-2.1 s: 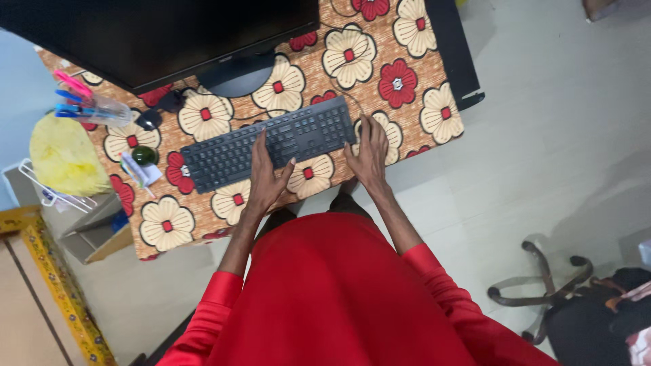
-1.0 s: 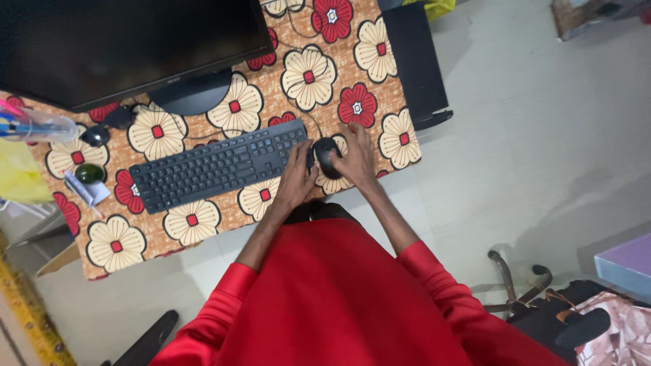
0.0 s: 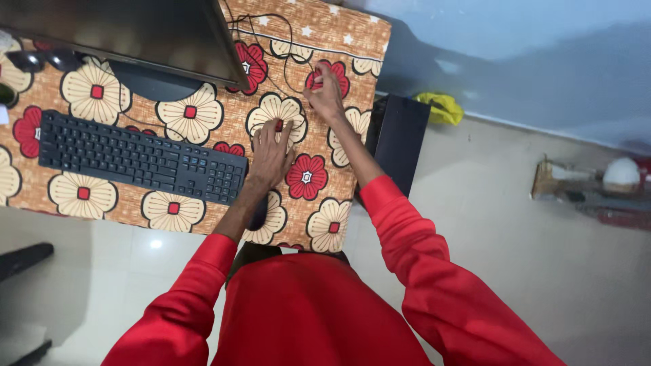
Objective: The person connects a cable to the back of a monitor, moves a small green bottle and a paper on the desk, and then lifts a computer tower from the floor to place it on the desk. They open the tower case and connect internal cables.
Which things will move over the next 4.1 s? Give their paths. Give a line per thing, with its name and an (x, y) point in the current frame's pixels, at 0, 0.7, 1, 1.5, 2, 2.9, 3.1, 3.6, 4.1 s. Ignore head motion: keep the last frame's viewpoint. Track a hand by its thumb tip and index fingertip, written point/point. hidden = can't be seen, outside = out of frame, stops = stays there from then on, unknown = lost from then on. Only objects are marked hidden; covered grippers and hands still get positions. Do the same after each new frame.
thin black mouse cable: (290, 79) (285, 66) (288, 66) (284, 84) stops
left hand: (294, 150)/(289, 122) (288, 134)/(257, 121) (307, 144)/(301, 118) (308, 142)/(294, 116) (334, 143)/(315, 117) (348, 194)/(331, 170) (344, 206)/(326, 181) (352, 218)/(338, 191) (370, 231)/(366, 207)
right hand: (305, 89)/(318, 60) (295, 73)/(290, 49) (296, 68)/(288, 55) (327, 88)/(334, 57) (314, 52)/(315, 22) (321, 131)/(323, 101) (326, 152)/(330, 124) (417, 186)/(432, 167) (439, 225)/(440, 212)

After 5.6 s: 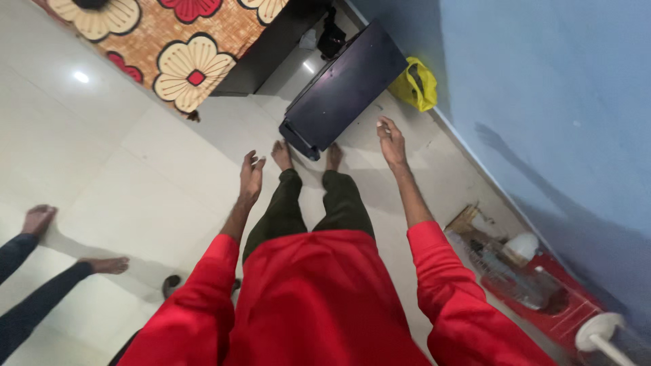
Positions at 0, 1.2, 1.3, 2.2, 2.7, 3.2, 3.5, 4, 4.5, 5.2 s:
black computer tower: (344, 89) (290, 102) (285, 103) (286, 143) (302, 148) (312, 155) (317, 165) (326, 147) (343, 142) (362, 163)
left hand: (261, 160)/(254, 151) (173, 150)/(184, 139) (166, 147)/(178, 136) (188, 147)/(192, 141) (188, 143)/(188, 139) (194, 142)/(195, 141) (200, 145)/(201, 140) unknown
right hand: (378, 127)/(379, 120) (398, 18)/(388, 14) (393, 15)/(387, 16) (398, 54)/(385, 62) (413, 68)/(403, 68) (430, 74)/(409, 71) (439, 82)/(416, 81) (444, 39)/(422, 45) (450, 20)/(427, 30) (468, 36)/(442, 47)

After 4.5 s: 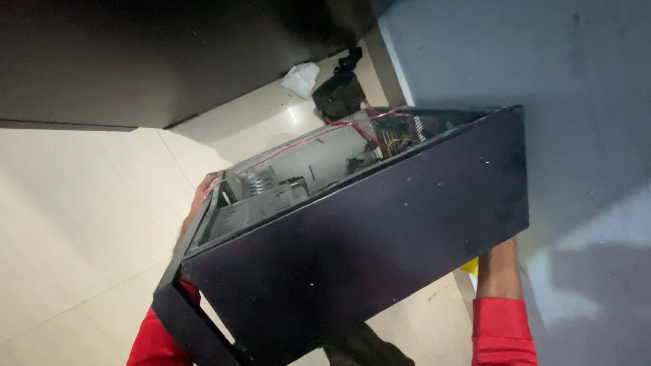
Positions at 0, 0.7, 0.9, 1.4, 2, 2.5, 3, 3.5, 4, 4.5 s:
black computer tower: (351, 232) (365, 261) (364, 273) (381, 277) (369, 243) (364, 181) (335, 151) (312, 160) (313, 163) (337, 159)
right hand: (497, 164)/(469, 157) (514, 190)/(481, 181) (514, 211)/(481, 200) (534, 233)/(493, 218) (632, 214)/(539, 185) outside/(643, 45) outside/(616, 9) outside/(565, 32) outside/(591, 43) outside/(612, 71)

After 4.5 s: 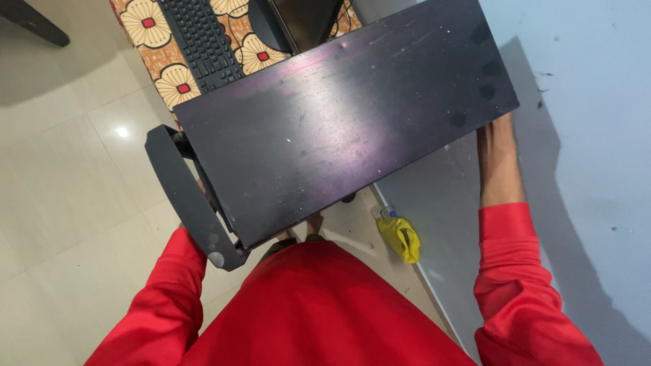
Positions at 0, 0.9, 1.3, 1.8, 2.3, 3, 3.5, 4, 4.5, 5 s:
black computer tower: (336, 122) (348, 127) (354, 115) (347, 100) (350, 89) stops
right hand: (497, 42)/(458, 58) (500, 39)/(458, 56) (508, 34)/(463, 52) (523, 14)/(472, 41) (384, 62)/(401, 15) (281, 123)/(285, 115) (187, 128)/(177, 130) (31, 42)/(31, 22) (118, 80)/(129, 98) (152, 82)/(189, 101)

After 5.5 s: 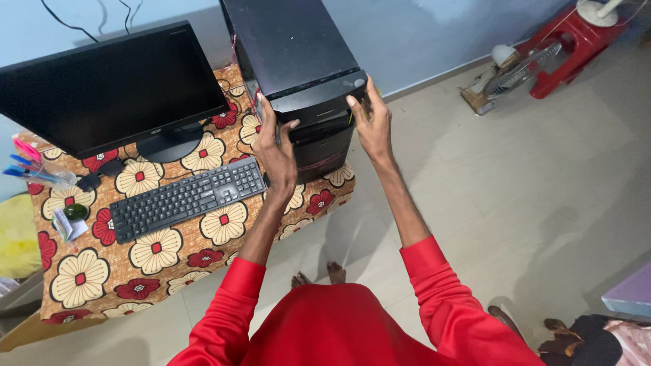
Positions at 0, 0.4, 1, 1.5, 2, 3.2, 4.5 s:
black computer tower: (300, 76) (303, 78) (302, 88) (296, 90) (297, 90) (300, 83) (301, 82)
left hand: (280, 122)/(262, 91) (278, 124)/(259, 90) (289, 129)/(252, 99) (300, 151)/(256, 114) (312, 152)/(259, 114) (289, 122)/(262, 91) (284, 123)/(262, 90)
right hand: (350, 98)/(364, 73) (343, 102)/(362, 78) (339, 112)/(368, 76) (346, 140)/(362, 92) (349, 152)/(367, 115) (350, 93)/(373, 63) (346, 93)/(364, 65)

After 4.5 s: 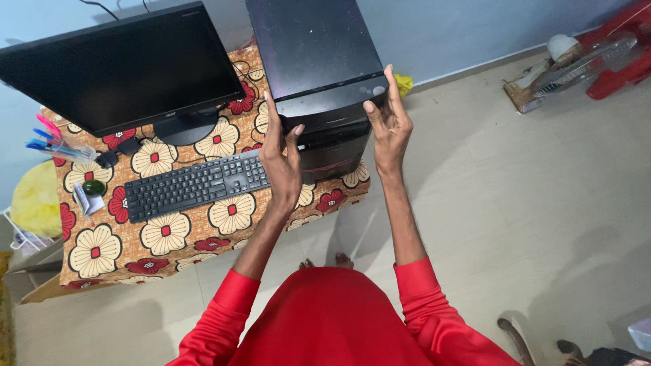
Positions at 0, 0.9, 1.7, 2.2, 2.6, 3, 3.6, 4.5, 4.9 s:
black computer tower: (320, 76) (320, 84) (336, 67) stops
red internal computer cable: hidden hidden hidden hidden (283, 82) (283, 82) (283, 82) (277, 73) (272, 69)
left hand: (292, 130)/(269, 93) (284, 132)/(265, 98) (304, 142)/(270, 117) (288, 164)/(280, 149) (273, 187)/(269, 180) (226, 196)/(227, 202) (197, 168)/(206, 160) (182, 161)/(189, 159) (177, 166)/(186, 163)
right hand: (365, 104)/(390, 73) (364, 105)/(389, 73) (385, 114)/(408, 87) (334, 168)/(329, 158) (256, 183)/(249, 169) (245, 170)/(246, 167) (214, 158)/(209, 166) (279, 104)/(283, 106) (277, 102)/(281, 104)

